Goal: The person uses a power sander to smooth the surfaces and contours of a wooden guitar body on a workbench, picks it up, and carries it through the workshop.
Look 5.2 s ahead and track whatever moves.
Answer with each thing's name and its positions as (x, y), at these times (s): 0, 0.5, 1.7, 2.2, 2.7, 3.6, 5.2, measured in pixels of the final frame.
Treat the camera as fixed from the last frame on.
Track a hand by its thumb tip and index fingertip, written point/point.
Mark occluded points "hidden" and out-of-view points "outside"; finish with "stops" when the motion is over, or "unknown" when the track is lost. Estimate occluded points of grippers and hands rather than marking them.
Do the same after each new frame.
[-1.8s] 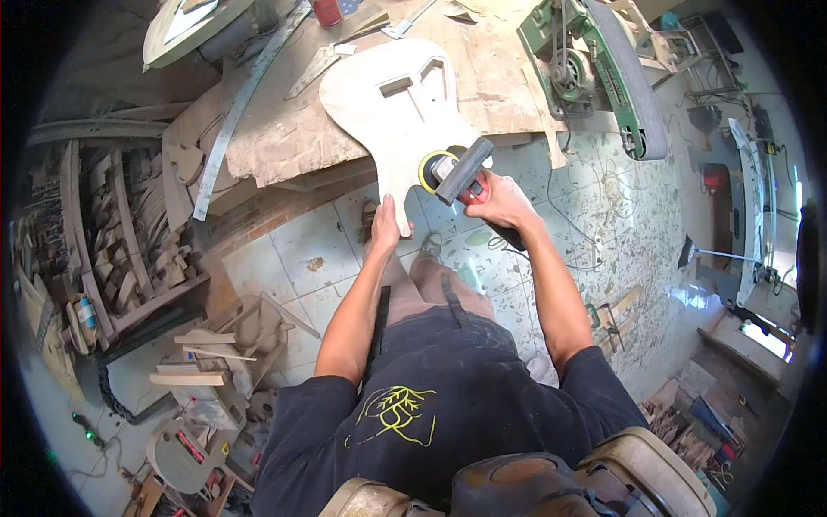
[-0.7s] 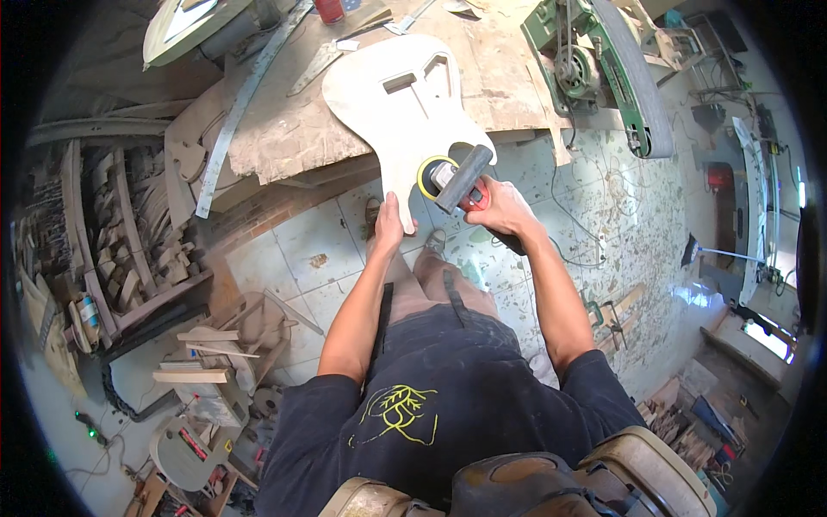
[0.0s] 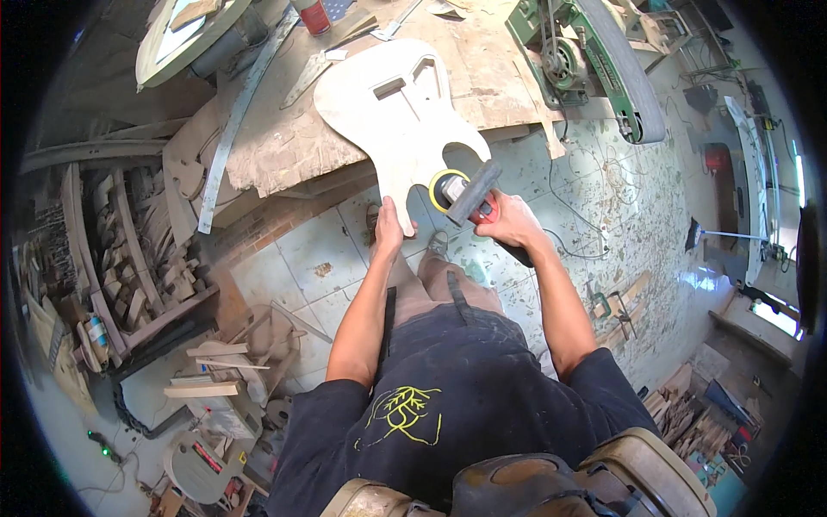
pale wooden guitar body: (398, 119) (396, 116) (380, 71) (391, 87) (401, 116) stops
red power sander with yellow disc: (473, 200) (474, 202) (521, 245) (525, 245) (499, 217) (479, 198) (470, 182)
left hand: (384, 195)/(403, 204) (383, 192)/(404, 205) (298, 85)/(324, 98) (335, 132)/(360, 147) (400, 193)/(419, 207) (403, 198)/(419, 208) (403, 199)/(410, 205)
right hand: (480, 228)/(490, 204) (484, 227)/(494, 208) (508, 265)/(520, 254) (512, 266)/(524, 254) (493, 242)/(509, 225) (483, 226)/(494, 204) (475, 211)/(487, 189)

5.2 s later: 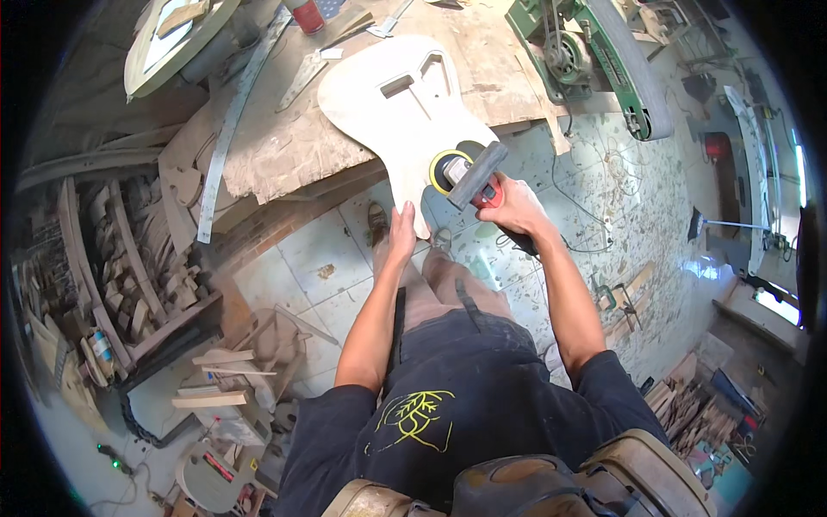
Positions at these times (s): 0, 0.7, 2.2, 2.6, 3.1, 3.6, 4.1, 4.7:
red power sander with yellow disc: (476, 182) (474, 185) (472, 185) (472, 184) (478, 186) (481, 188) (488, 172) (476, 184)

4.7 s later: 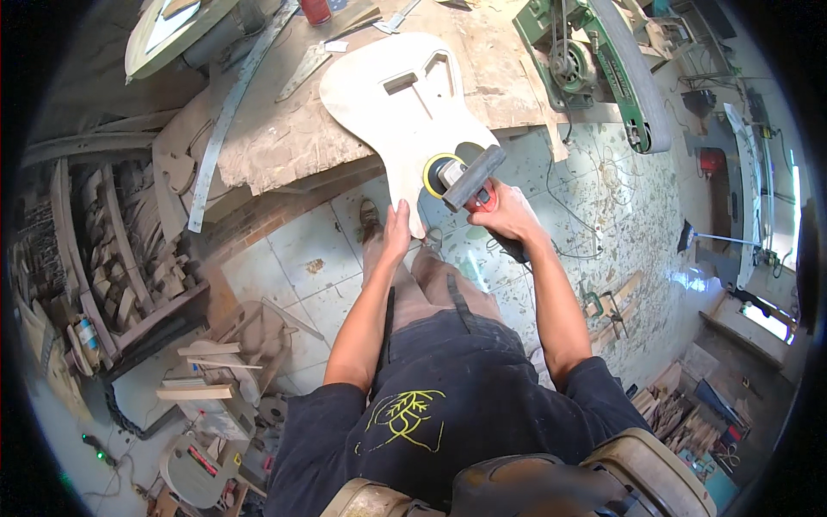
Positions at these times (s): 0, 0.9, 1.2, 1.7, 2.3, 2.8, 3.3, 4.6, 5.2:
red power sander with yellow disc: (472, 185) (468, 179) (488, 204) (485, 179) (473, 178) (465, 175) (471, 179) (466, 177) (470, 189)
right hand: (473, 215)/(487, 197) (476, 211)/(490, 189) (494, 231)/(504, 207) (490, 210)/(498, 186) (481, 207)/(488, 181) (478, 206)/(486, 182) (484, 207)/(491, 182) (476, 205)/(484, 178) (475, 220)/(485, 194)

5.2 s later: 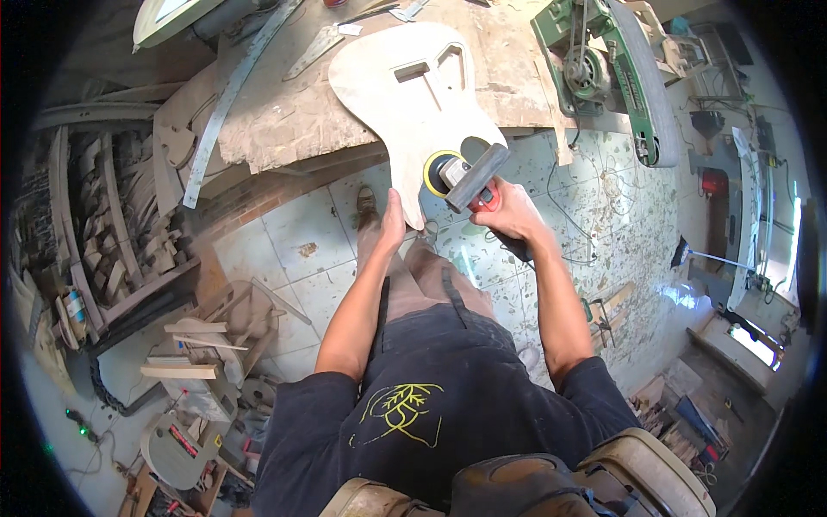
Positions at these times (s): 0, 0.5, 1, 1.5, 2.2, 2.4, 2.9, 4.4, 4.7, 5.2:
red power sander with yellow disc: (473, 185) (470, 194) (469, 199) (466, 204) (469, 197) (466, 192) (473, 188) (470, 183) (472, 182) (479, 177)
left hand: (387, 187)/(418, 204) (388, 187)/(420, 207) (388, 186)/(418, 199) (388, 186)/(415, 194) (389, 186)/(414, 194) (390, 186)/(415, 195) (391, 187)/(414, 194) (390, 186)/(411, 191) (389, 188)/(408, 194) (388, 189)/(401, 191)
right hand: (476, 216)/(487, 191) (472, 225)/(483, 199) (469, 232)/(482, 204) (465, 236)/(479, 210) (468, 227)/(485, 206) (469, 225)/(486, 205) (471, 218)/(486, 196) (469, 213)/(486, 192) (469, 210)/(486, 190) (477, 207)/(494, 185)

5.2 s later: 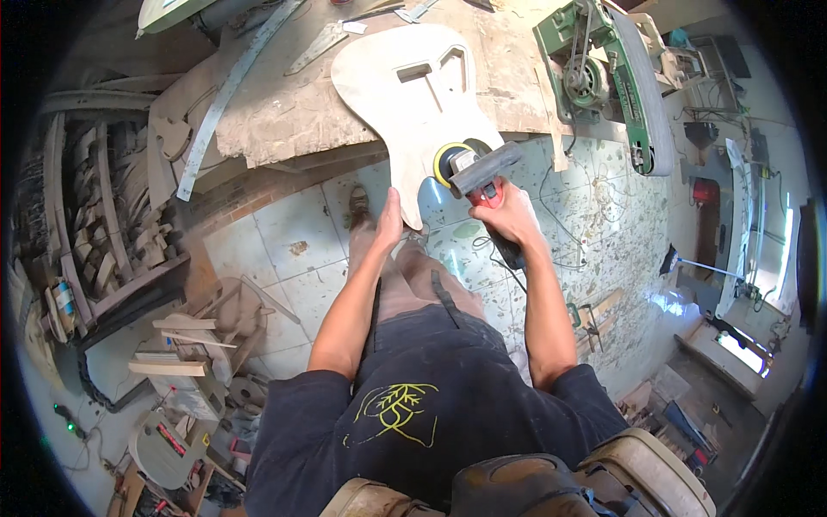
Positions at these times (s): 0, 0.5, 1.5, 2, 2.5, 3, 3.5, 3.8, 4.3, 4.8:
red power sander with yellow disc: (479, 181) (491, 195) (475, 186) (475, 187) (463, 195) (458, 202) (457, 207) (459, 209) stops
right hand: (476, 210)/(493, 190) (484, 223)/(501, 203) (470, 217)/(485, 192) (470, 216)/(485, 191) (460, 224)/(475, 197) (456, 231)/(471, 205) (454, 236)/(471, 212) (455, 239)/(470, 211) (454, 240)/(471, 214) (456, 242)/(473, 217)

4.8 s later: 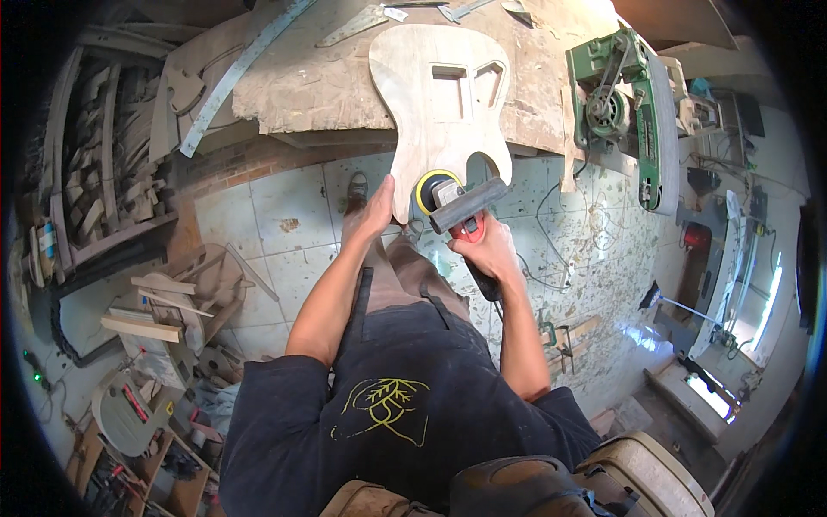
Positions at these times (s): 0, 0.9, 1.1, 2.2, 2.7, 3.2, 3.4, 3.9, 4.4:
red power sander with yellow disc: (461, 213) (458, 206) (460, 204) (468, 200) (469, 199) (470, 197) (470, 188) (475, 190) (482, 192)
left hand: (386, 175)/(399, 184) (379, 178)/(389, 183) (384, 175)/(396, 181) (381, 179)/(388, 182) (372, 180)/(384, 191) stops
right hand: (453, 242)/(472, 219) (453, 234)/(472, 213) (454, 233)/(474, 213) (460, 227)/(479, 208) (465, 228)/(484, 208) (468, 225)/(486, 208) (467, 218)/(486, 201) (472, 220)/(489, 203) (479, 220)/(496, 204)

